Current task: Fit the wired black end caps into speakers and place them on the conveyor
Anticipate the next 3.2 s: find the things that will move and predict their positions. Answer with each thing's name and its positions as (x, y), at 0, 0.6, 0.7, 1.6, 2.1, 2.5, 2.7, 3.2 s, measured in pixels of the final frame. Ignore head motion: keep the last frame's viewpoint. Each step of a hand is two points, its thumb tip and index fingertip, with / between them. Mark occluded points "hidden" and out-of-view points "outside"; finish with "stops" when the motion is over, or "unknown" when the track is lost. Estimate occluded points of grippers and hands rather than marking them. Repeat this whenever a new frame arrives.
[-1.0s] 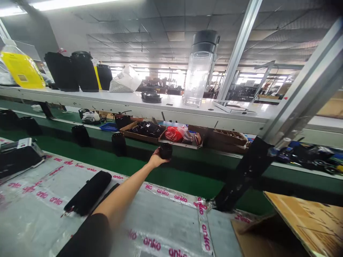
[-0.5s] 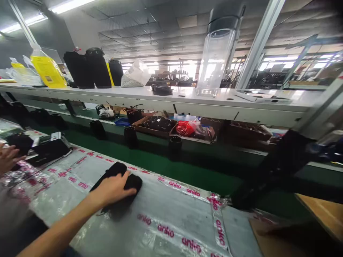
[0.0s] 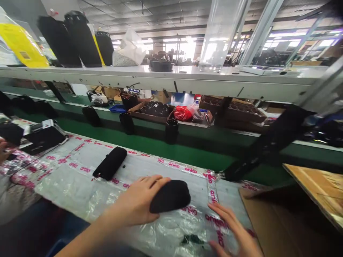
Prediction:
black cylindrical speaker with wired end cap: (170, 196) (210, 230) (203, 226) (202, 222) (200, 216) (200, 215) (198, 212) (198, 208)
left hand: (156, 212)/(170, 183) (196, 252)/(191, 205) (194, 238)/(189, 200) (196, 228)/(196, 199) (195, 224)/(198, 194) (212, 247)/(199, 192) (205, 246)/(202, 188) (198, 226)/(200, 230)
right hand: (205, 238)/(204, 203) (193, 237)/(218, 222) (193, 238)/(215, 219) (206, 236)/(211, 206) (211, 239)/(215, 206) (227, 244)/(230, 239) (221, 241)/(214, 235) (207, 230)/(201, 233)

